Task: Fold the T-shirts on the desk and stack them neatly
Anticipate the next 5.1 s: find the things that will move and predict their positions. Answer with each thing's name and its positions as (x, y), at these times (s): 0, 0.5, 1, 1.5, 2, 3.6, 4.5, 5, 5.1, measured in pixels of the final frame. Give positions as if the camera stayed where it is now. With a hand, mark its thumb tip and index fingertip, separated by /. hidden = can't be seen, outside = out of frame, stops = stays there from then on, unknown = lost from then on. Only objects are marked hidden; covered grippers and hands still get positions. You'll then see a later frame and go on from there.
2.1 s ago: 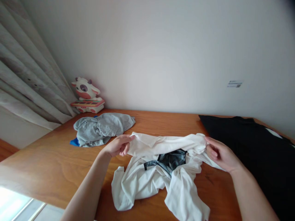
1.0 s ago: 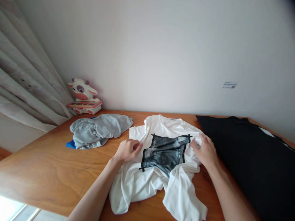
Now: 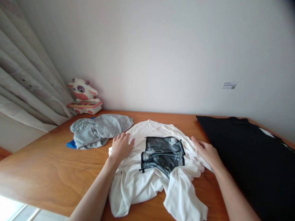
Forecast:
white T-shirt with dark square print: (160, 161) (157, 166) (159, 166) (159, 169) (159, 167) (160, 176) (160, 159) (159, 155) (159, 154)
left hand: (133, 139)/(130, 136) (137, 140)/(135, 140) (126, 134)/(129, 135) (141, 147)/(141, 144) (134, 134)/(133, 133) (136, 136)/(132, 136) (155, 140)/(148, 129) (155, 132)/(149, 124) (155, 131)/(149, 123)
right hand: (191, 141)/(193, 149) (186, 145)/(187, 151) (193, 137)/(194, 136) (187, 143)/(185, 140) (197, 135)/(194, 132) (205, 173)/(214, 173) (176, 141)/(180, 133) (174, 133)/(179, 127) unknown

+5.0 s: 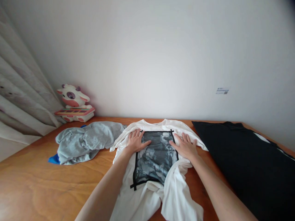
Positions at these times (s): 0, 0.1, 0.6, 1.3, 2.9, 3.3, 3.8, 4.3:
white T-shirt with dark square print: (155, 166) (155, 165) (155, 164) (155, 168) (154, 169) (154, 169) (155, 169) (154, 172)
left hand: (150, 141)/(144, 131) (150, 140)/(144, 130) (150, 143)/(144, 133) (133, 150)/(130, 142) (121, 142)/(117, 141) (117, 131)/(115, 133) (111, 135)/(107, 134) (123, 200)/(118, 189)

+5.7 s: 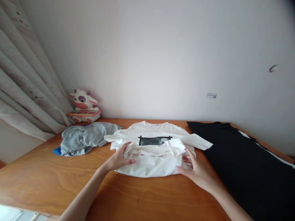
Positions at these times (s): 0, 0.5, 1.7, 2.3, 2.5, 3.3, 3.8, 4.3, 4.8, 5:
white T-shirt with dark square print: (154, 150) (154, 149) (157, 158) (157, 158) (155, 155) (154, 151) (154, 151) stops
left hand: (135, 161)/(132, 142) (125, 148)/(126, 146) (131, 144)/(129, 139) (144, 131)/(140, 127) (142, 130)/(139, 125) (151, 149)/(145, 138) (150, 149)/(145, 139) (149, 148)/(146, 140) (142, 153)/(140, 151) (143, 156)/(141, 158)
right hand: (178, 164)/(183, 148) (193, 156)/(194, 161) (181, 144)/(180, 141) (173, 130)/(171, 129) (174, 129)/(174, 127) (179, 142)/(176, 139) (177, 137)/(177, 139) (188, 142)/(188, 146) (193, 164)/(197, 169) (173, 156)/(176, 148)

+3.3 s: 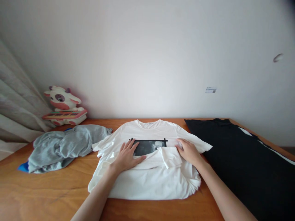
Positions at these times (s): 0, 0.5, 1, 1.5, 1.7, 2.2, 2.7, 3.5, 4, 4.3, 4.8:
white T-shirt with dark square print: (149, 157) (149, 156) (147, 157) (146, 157) (146, 158) (148, 161) (148, 158) (149, 163) (151, 181) (152, 183) (152, 185)
left hand: (145, 156)/(139, 142) (145, 156)/(139, 143) (143, 156)/(140, 146) (134, 164)/(132, 160) (134, 173)/(132, 173) (130, 186)/(130, 170) (124, 149)/(118, 146) (104, 184)/(103, 185) (100, 215)/(96, 206) (101, 166)/(95, 165) (124, 172)/(127, 169)
right hand: (177, 144)/(174, 141) (175, 139)/(175, 141) (189, 148)/(188, 151) (196, 177)/(201, 182) (171, 166)/(175, 155) unknown

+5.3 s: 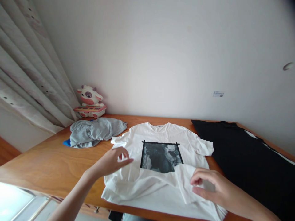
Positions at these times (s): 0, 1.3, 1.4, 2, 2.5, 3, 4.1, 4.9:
white T-shirt with dark square print: (161, 168) (161, 165) (161, 165) (159, 161) (159, 162) (160, 163) (164, 162) (158, 161)
left hand: (130, 161)/(126, 159) (119, 136)/(116, 135) (120, 137)/(116, 137) (115, 134)/(112, 132) (131, 157)/(133, 143) (129, 149)/(131, 147) (140, 131)/(138, 127) (140, 131)/(138, 127)
right hand: (193, 188)/(193, 189) (138, 139)/(133, 137) (137, 136)/(132, 133) (132, 132)/(131, 130) (134, 138)/(136, 134) (141, 138)/(143, 134) (147, 139)/(145, 136) (175, 170)/(177, 165)

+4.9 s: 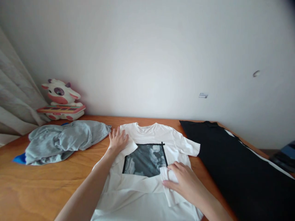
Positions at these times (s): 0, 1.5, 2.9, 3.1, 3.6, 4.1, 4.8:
white T-shirt with dark square print: (147, 171) (145, 169) (147, 167) (147, 166) (148, 166) (148, 167) (145, 165)
left hand: (127, 135)/(125, 131) (162, 139)/(163, 136) (166, 132)/(163, 131) (168, 131)/(165, 132) (167, 131)/(166, 129) (162, 141)/(163, 141) (169, 127)/(166, 128)

